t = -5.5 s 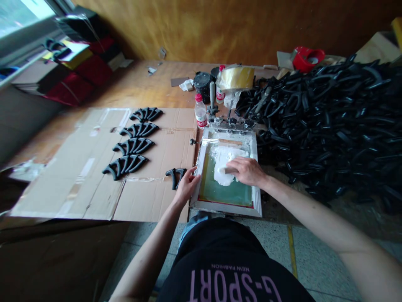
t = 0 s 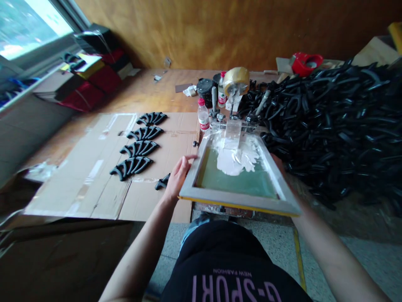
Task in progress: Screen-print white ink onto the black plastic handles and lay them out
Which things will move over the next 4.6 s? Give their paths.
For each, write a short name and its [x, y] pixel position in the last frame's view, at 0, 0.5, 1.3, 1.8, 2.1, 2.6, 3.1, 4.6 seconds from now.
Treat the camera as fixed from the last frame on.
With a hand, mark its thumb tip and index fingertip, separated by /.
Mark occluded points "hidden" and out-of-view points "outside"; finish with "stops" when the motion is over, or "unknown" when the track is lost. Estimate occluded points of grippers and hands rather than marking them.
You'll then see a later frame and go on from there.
hinged screen-printing frame: [235, 168] [230, 171] [232, 171] [252, 125] [252, 125] [252, 125] [252, 125] [230, 173]
clear squeegee block: [233, 134] [230, 172] [231, 139] [236, 107] [236, 107] [236, 107] hidden [228, 149]
black plastic handle: hidden hidden hidden [231, 171] [206, 186] [159, 191] hidden [160, 192]
black plastic handle: hidden hidden hidden hidden hidden [277, 155] [229, 171] hidden
left hand: [187, 158]/[198, 157] [204, 178]/[200, 171] [197, 167]/[199, 163] [207, 149]/[215, 151] [207, 184]/[211, 188] [167, 188]/[168, 200] [177, 117]/[195, 118] [201, 174]/[197, 167]
right hand: [258, 159]/[252, 154] [235, 172]/[230, 173] [236, 141]/[235, 125] [236, 173]/[239, 172] [231, 177]/[228, 179] [279, 156]/[279, 155] [232, 175]/[225, 172] [228, 155]/[225, 142]

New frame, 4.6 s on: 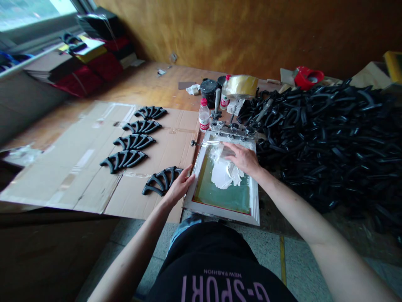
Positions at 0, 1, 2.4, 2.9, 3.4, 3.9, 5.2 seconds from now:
hinged screen-printing frame: [225, 176] [261, 127] [261, 127] [261, 127] [261, 127] [261, 127] [232, 171]
clear squeegee block: [226, 152] hidden hidden [238, 119] stops
yellowish tape roll counterweight: [242, 86] [238, 93] [238, 93] [238, 93] [238, 93] [238, 93] [242, 85]
black plastic handle: [179, 173] [179, 173] [158, 177] [128, 185] [123, 186] stops
black plastic handle: [172, 175] [172, 175] [146, 177] [117, 181] stops
black plastic handle: [166, 178] [166, 178] [136, 176] [108, 178] [110, 182] stops
black plastic handle: [159, 182] [159, 182] [126, 179] [98, 178] [102, 183] stops
black plastic handle: [153, 189] [153, 189] [117, 183] [88, 182] [92, 185] stops
black plastic handle: hidden [181, 193] [178, 178] stops
left hand: [196, 175]/[193, 167] [172, 185]/[181, 188] [151, 189]/[147, 180] [117, 196]/[117, 186] [145, 191]/[136, 180] [185, 183]/[182, 172] [191, 160]/[197, 161]
right hand: [226, 158]/[223, 145] [178, 196]/[180, 194] [168, 187]/[161, 178] [166, 189]/[161, 183] [246, 163]/[240, 157] [268, 165]/[263, 161] unknown

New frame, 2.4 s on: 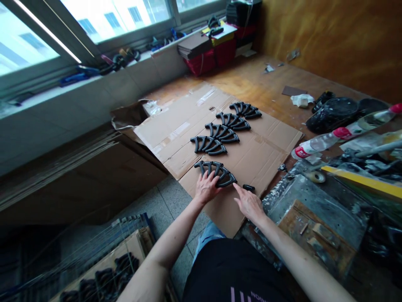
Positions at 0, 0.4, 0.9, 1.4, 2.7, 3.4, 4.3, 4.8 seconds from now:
hinged screen-printing frame: [374, 191] [374, 191] [374, 191] [374, 191] [326, 237] [304, 228] outside hidden
black plastic handle: [229, 180] [202, 169] stops
black plastic handle: [223, 176] [198, 164] stops
black plastic handle: [217, 171] [195, 157] [196, 163] stops
black plastic handle: [209, 169] [189, 153] [190, 160] stops
black plastic handle: [200, 167] [181, 152] [183, 156] stops
black plastic handle: hidden hidden hidden hidden hidden hidden [338, 255] [301, 240]
left hand: [220, 188]/[220, 177] [192, 175]/[194, 166] [219, 190]/[215, 174] [267, 216]/[267, 200] [335, 227]/[322, 220] [287, 222]/[280, 202] outside/[386, 199] [314, 247]/[301, 245]
right hand: [236, 198]/[234, 184] [235, 200]/[231, 189] [374, 256]/[360, 236] outside/[392, 262] unknown

